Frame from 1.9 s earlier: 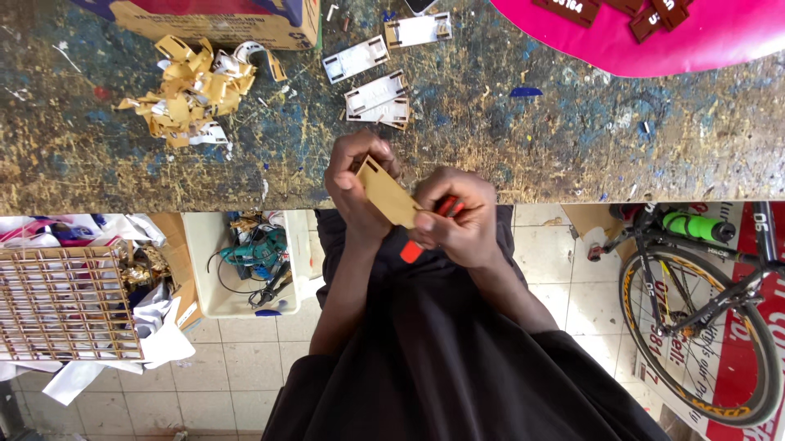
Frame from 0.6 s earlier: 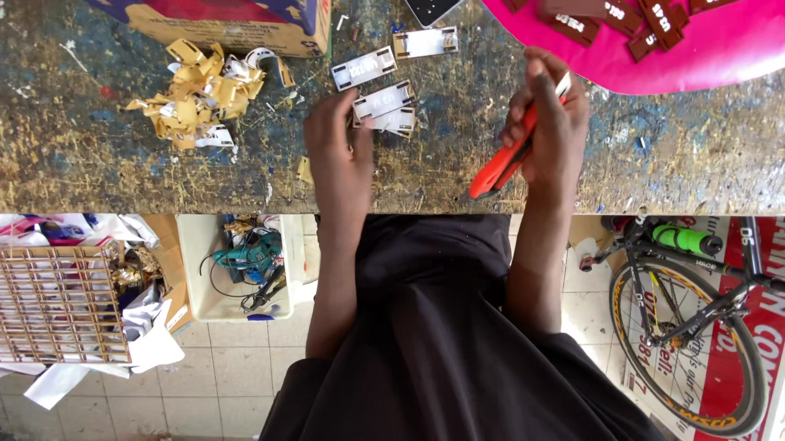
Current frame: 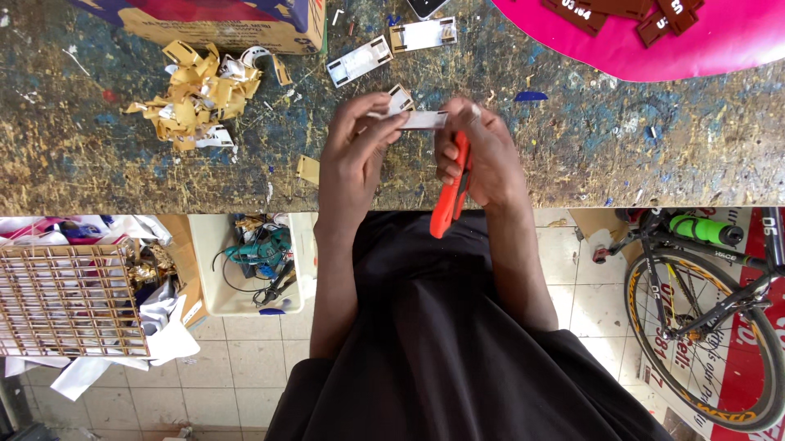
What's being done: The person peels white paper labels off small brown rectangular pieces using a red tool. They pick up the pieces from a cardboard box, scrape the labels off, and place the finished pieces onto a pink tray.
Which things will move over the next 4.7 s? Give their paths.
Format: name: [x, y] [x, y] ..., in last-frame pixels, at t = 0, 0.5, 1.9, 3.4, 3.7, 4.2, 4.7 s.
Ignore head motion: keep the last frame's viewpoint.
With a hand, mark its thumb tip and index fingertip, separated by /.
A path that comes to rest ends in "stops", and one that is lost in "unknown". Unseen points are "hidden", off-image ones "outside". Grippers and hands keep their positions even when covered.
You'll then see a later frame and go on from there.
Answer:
red utility knife: [451, 184] [431, 186] [444, 160] [440, 153] [438, 161] [416, 201] [429, 194]
brown tag marked U3 17: [417, 120] [354, 104] [372, 119] [382, 131] [389, 130] [381, 151] [368, 175]
white paper label: hidden hidden hidden [380, 131] [388, 136] [378, 156] [386, 152]
left hand: [391, 133]/[405, 115] [375, 118]/[387, 99] [402, 145]/[408, 118] [377, 135]/[376, 92] [387, 134]/[380, 88] [350, 137]/[388, 114] [355, 147]/[392, 136]
right hand: [460, 106]/[439, 120] [435, 144]/[422, 131] [421, 143]/[417, 160] [406, 138]/[411, 137] [408, 150]/[412, 158] [386, 180]/[399, 192] [399, 164]/[405, 170]

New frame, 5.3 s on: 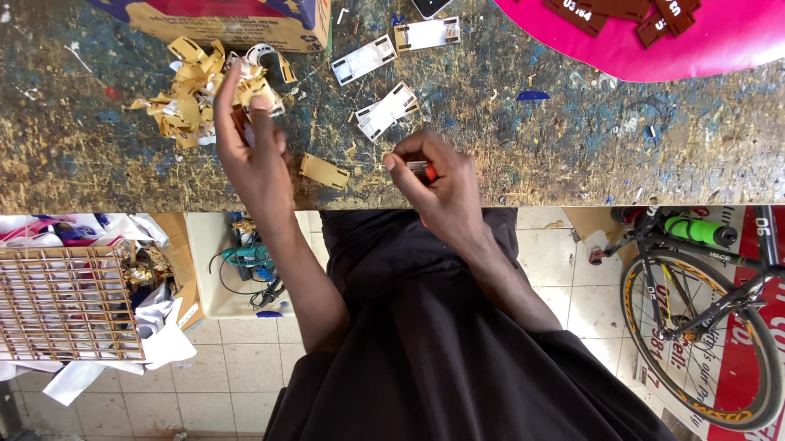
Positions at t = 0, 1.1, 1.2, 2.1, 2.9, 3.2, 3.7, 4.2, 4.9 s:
red utility knife: [424, 173] [417, 191] [422, 189] [436, 180] hidden hidden hidden [458, 160] [460, 148]
brown tag marked U3 17: [249, 130] [331, 141] [347, 142] [362, 112] [373, 121] [378, 125] [383, 133] [393, 141] [392, 130]
white paper label: [260, 96] [279, 98] stops
tan backing paper: hidden hidden hidden [362, 112] [374, 121] [379, 125] [384, 133] [393, 141] [392, 131]
left hand: [258, 99]/[235, 68] [311, 129]/[346, 96] [327, 128]/[362, 92] [395, 132]/[378, 95] [406, 138]/[402, 110] [413, 146]/[409, 114] [419, 155]/[418, 123] [426, 156]/[422, 119] [398, 134]/[387, 110]
right hand: [386, 159]/[398, 168] [373, 177]/[396, 191] [379, 174]/[398, 187] [429, 142]/[417, 151] [433, 129]/[419, 147] [431, 136]/[424, 157] [432, 146]/[428, 169] [435, 139]/[432, 156] [426, 124]/[435, 120]

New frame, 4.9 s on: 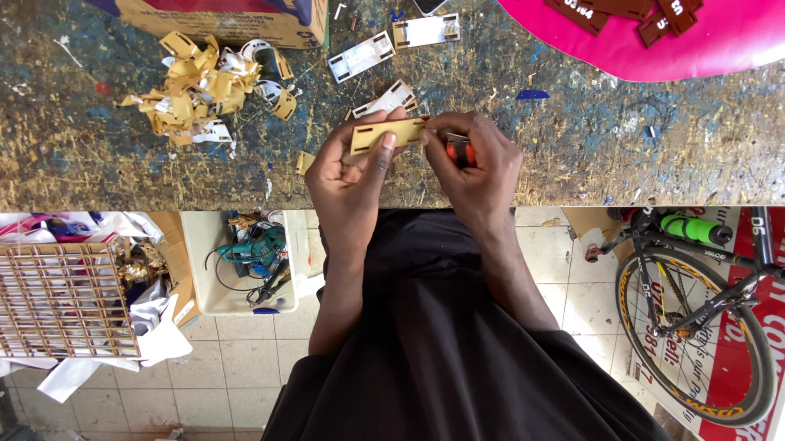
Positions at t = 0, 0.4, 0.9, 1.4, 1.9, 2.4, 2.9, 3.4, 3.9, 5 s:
red utility knife: [459, 152] [444, 178] [431, 212] [440, 224] [321, 122] [381, 179] [418, 184] [551, 94] [471, 155] [419, 171]
brown tag marked U3 17: [390, 134] [392, 126] [385, 124] [310, 140] [253, 153] [302, 140] [342, 127] [576, 2] hidden hidden
brown tag marked U3 19: [386, 103] [386, 103] [386, 103] [386, 103] [386, 103] [386, 103] [386, 103] [386, 103] [401, 110] [316, 106]
tan backing paper: [390, 134] [385, 128] [394, 139] [426, 161] [327, 68] stops
left hand: [396, 138]/[385, 113] [399, 132]/[383, 95] [384, 125]/[386, 86] [300, 103]/[333, 97] [202, 138]/[203, 132] [262, 126]/[254, 131] [349, 153]/[290, 70] [369, 126]/[353, 90] [375, 126]/[371, 89] [338, 120]/[324, 82]
right hand: [424, 128]/[433, 124] [418, 143]/[421, 141] [423, 156]/[424, 160] [451, 181]/[447, 182] [294, 131]/[298, 112] [333, 143]/[326, 132] [372, 137]/[379, 144] [584, 11]/outside [436, 108]/[428, 88] [416, 120]/[403, 111]

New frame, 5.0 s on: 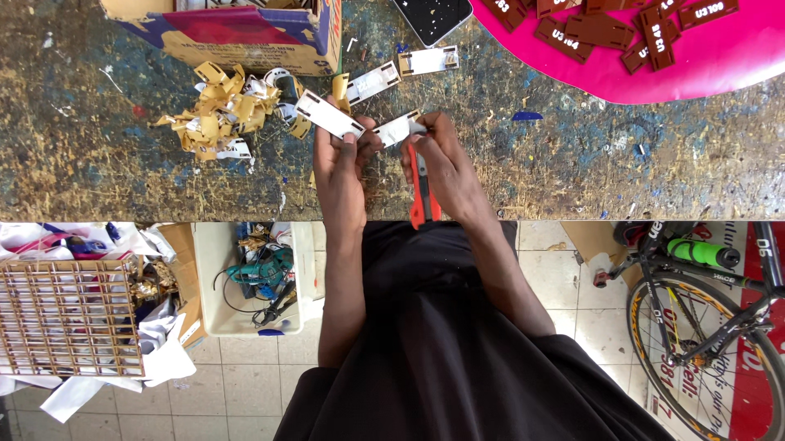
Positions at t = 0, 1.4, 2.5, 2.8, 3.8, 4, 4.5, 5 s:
red utility knife: [421, 181] [431, 159] [439, 157] [444, 159] [431, 170] [439, 173] [447, 183] [478, 183]
brown tag marked U3 19: [330, 116] [366, 112] [379, 125] [385, 124] [389, 123] [395, 124] [413, 134] [383, 125]
white paper label: [330, 116] [365, 113] [377, 128] [384, 125] [390, 125] [397, 129] [419, 139] [485, 126]
left hand: [348, 135]/[336, 103] [385, 139]/[387, 113] [401, 145]/[407, 121] [398, 148]/[397, 137] [382, 141]/[390, 108] [385, 141]/[396, 110] [397, 146]/[411, 118] [368, 142]/[383, 116]
right hand: [418, 135]/[407, 127] [409, 139]/[407, 152] [414, 142]/[412, 156] [422, 139]/[422, 157] [393, 153]/[400, 158] [407, 154]/[407, 170] [426, 157]/[432, 175] [474, 146]/[476, 165]

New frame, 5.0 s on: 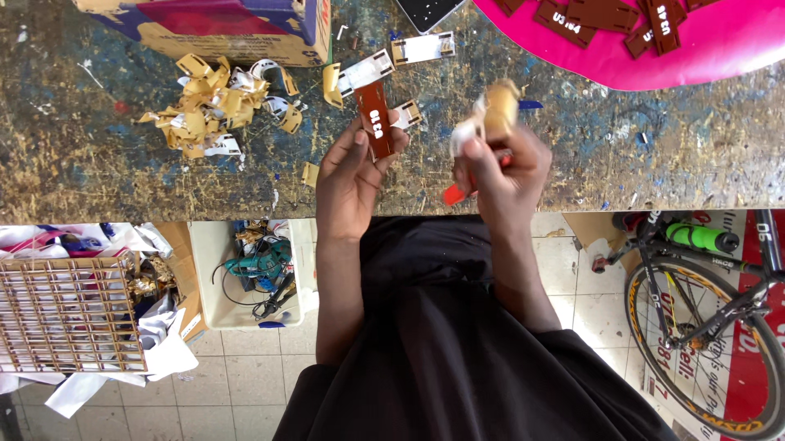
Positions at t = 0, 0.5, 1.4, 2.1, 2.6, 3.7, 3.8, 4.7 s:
red utility knife: [476, 179] [473, 158] [444, 160] [476, 151] [483, 161] [428, 171] [428, 174] [433, 179]
brown tag marked U3 19: [375, 120] [375, 127] [390, 128] [393, 128] [411, 129] [399, 117] [398, 114] [408, 118]
white paper label: [483, 119] [446, 77] stops
left hand: [361, 137]/[376, 108] [369, 143]/[368, 98] [389, 148]/[381, 103] [389, 143]/[395, 104] [390, 134]/[418, 113] [381, 127]/[391, 99] [385, 124]/[392, 95] [398, 127]/[403, 100]
right hand: [472, 140]/[474, 159] [431, 125]/[443, 136] [415, 136]/[410, 128] [449, 117]/[446, 114] [456, 116]/[463, 100] [425, 130]/[407, 136] [421, 128]/[404, 140] [418, 131]/[409, 151]

